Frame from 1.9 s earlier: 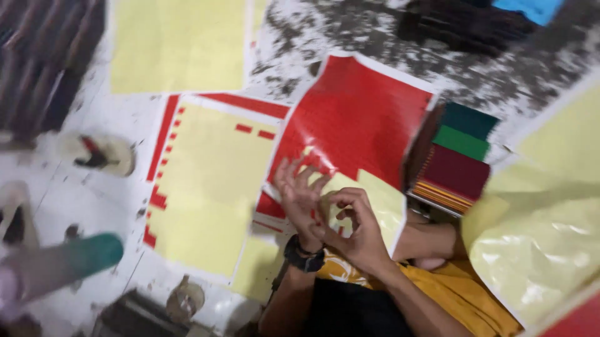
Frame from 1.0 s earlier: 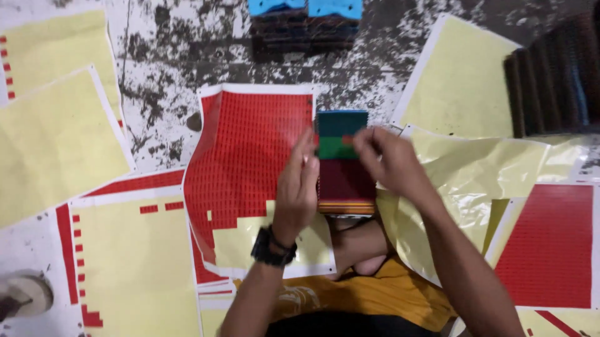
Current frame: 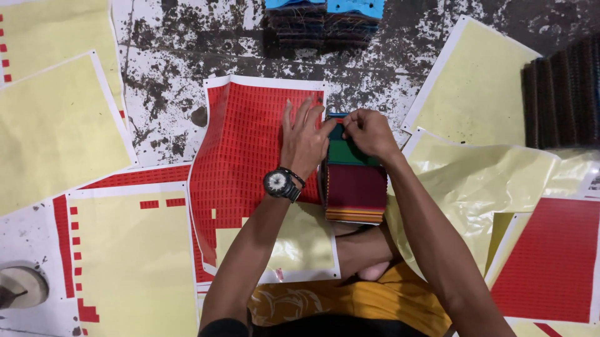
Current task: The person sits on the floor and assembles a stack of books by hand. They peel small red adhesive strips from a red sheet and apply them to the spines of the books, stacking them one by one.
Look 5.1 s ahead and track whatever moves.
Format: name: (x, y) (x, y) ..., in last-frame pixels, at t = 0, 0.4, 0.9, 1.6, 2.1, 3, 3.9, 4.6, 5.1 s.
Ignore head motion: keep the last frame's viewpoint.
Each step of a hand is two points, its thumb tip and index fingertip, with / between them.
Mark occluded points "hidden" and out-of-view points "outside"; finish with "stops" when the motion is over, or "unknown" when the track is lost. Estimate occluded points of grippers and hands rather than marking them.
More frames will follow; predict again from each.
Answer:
small red adhesive strip: hidden hidden (310, 127) (341, 124) (335, 121) hidden hidden hidden hidden
small red adhesive strip: hidden hidden hidden hidden hidden hidden hidden (307, 119) (335, 138)
left hand: (325, 130)/(332, 122) (326, 132)/(333, 124) (314, 134)/(322, 112) (315, 135)/(321, 109) (323, 129)/(333, 122) (315, 130)/(320, 106) (322, 134)/(330, 130) (303, 127)/(315, 110) (325, 130)/(333, 111)
right hand: (347, 124)/(342, 127) (348, 128)/(348, 111) (352, 120)/(357, 126) (352, 125)/(346, 127) (340, 125)/(339, 125) (345, 141)/(343, 132) (341, 126)/(339, 126) (353, 125)/(352, 125) (346, 140)/(341, 138)

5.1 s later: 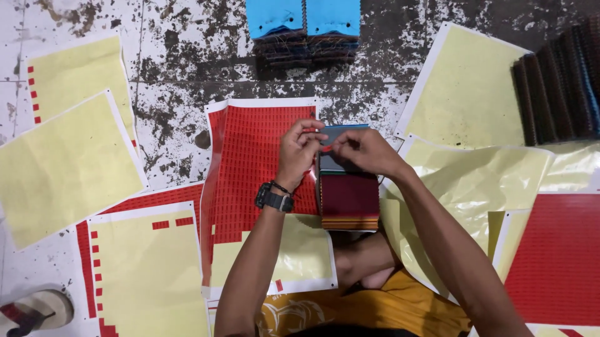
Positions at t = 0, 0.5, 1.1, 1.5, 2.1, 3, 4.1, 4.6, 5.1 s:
small red adhesive strip: (326, 149) (328, 135) (327, 136) (328, 134) hidden hidden hidden hidden hidden
small red adhesive strip: hidden hidden hidden hidden (299, 163) (316, 163) hidden hidden (307, 160)
left hand: (316, 143)/(322, 125) (308, 146)/(316, 143) (316, 145)/(327, 139) (301, 140)/(306, 127) (307, 137)/(308, 124) (332, 122)/(337, 117) (318, 146)/(326, 141) (317, 147)/(330, 137) (313, 124)/(323, 117)
right hand: (337, 151)/(332, 149) (334, 135)/(331, 136) (341, 139)/(338, 127) (340, 136)/(338, 131) (346, 150)/(347, 148) (324, 152)/(321, 152) (335, 141)/(337, 140) (346, 133)/(342, 129) (324, 163)/(318, 156)

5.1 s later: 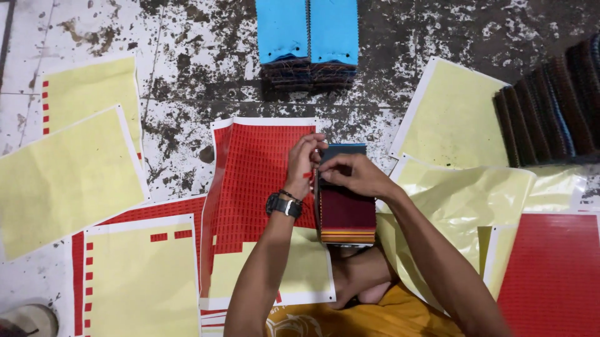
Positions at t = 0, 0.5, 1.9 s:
small red adhesive strip: (307, 175) (326, 167) hidden
left hand: (314, 141)/(324, 136) (308, 142)/(310, 137) (311, 151)/(309, 144)
right hand: (325, 177)/(319, 171) (334, 169)/(330, 169) (348, 152)/(352, 153)

